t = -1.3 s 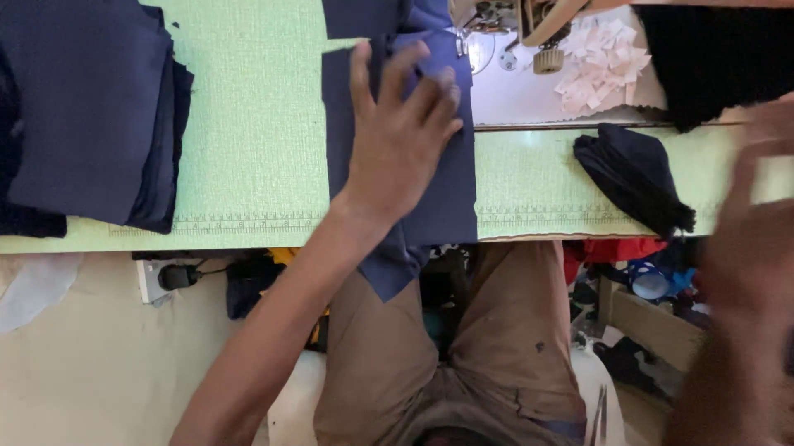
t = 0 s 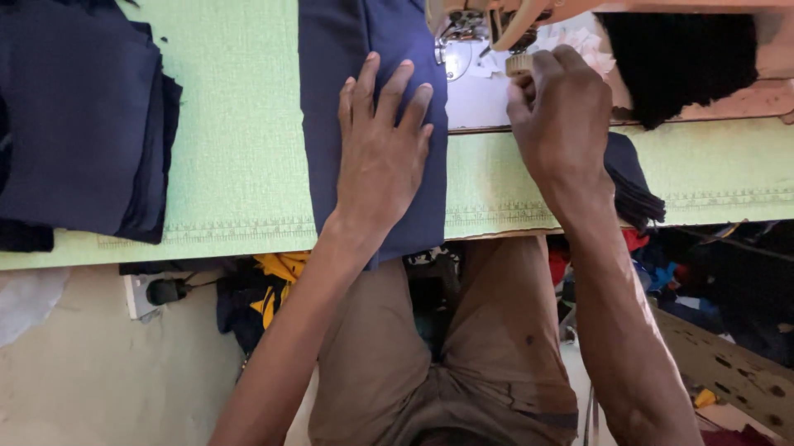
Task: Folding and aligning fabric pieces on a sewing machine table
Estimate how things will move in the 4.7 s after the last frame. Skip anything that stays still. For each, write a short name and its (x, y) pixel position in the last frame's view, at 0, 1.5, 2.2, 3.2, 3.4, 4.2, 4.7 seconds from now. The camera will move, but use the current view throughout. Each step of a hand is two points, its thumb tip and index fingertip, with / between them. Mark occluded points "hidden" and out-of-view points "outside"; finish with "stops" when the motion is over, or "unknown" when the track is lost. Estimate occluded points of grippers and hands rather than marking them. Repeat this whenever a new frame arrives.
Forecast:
long navy fabric panel: (372, 118) (376, 114) (375, 124) (385, 99) stops
small white label: hidden (480, 128) (438, 103) hidden hidden hidden hidden
small dark navy fabric piece: hidden hidden hidden hidden hidden (547, 159) (435, 196)
left hand: (426, 125)/(427, 91) (469, 124)/(472, 129) (439, 147)/(437, 107) (424, 71)/(431, 56) unknown
right hand: (511, 80)/(532, 73) (487, 127)/(491, 131) (451, 98)/(455, 108) (436, 197)/(437, 173) (541, 192)/(540, 184) (559, 188)/(569, 192) (454, 208)/(459, 210)

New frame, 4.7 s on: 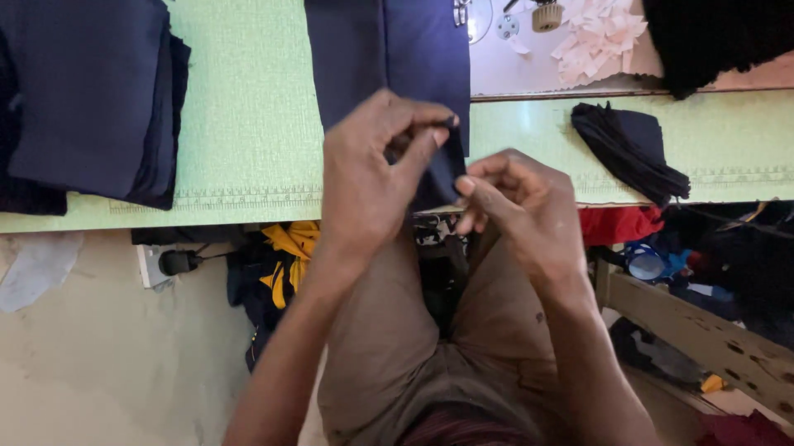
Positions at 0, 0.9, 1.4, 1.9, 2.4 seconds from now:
long navy fabric panel: (391, 68) (385, 79) (385, 73) (380, 54) (374, 26)
small dark navy fabric piece: (440, 167) (455, 123) (458, 126) (451, 109) (448, 65)
left hand: (442, 129)/(449, 116) (453, 87)/(459, 57) (463, 122)/(469, 88) (450, 102)/(458, 69) (446, 71)/(453, 43)
right hand: (460, 180)/(465, 182) (472, 143)/(470, 152) (487, 98)/(481, 86) (481, 72)/(463, 46) (496, 59)/(481, 37)

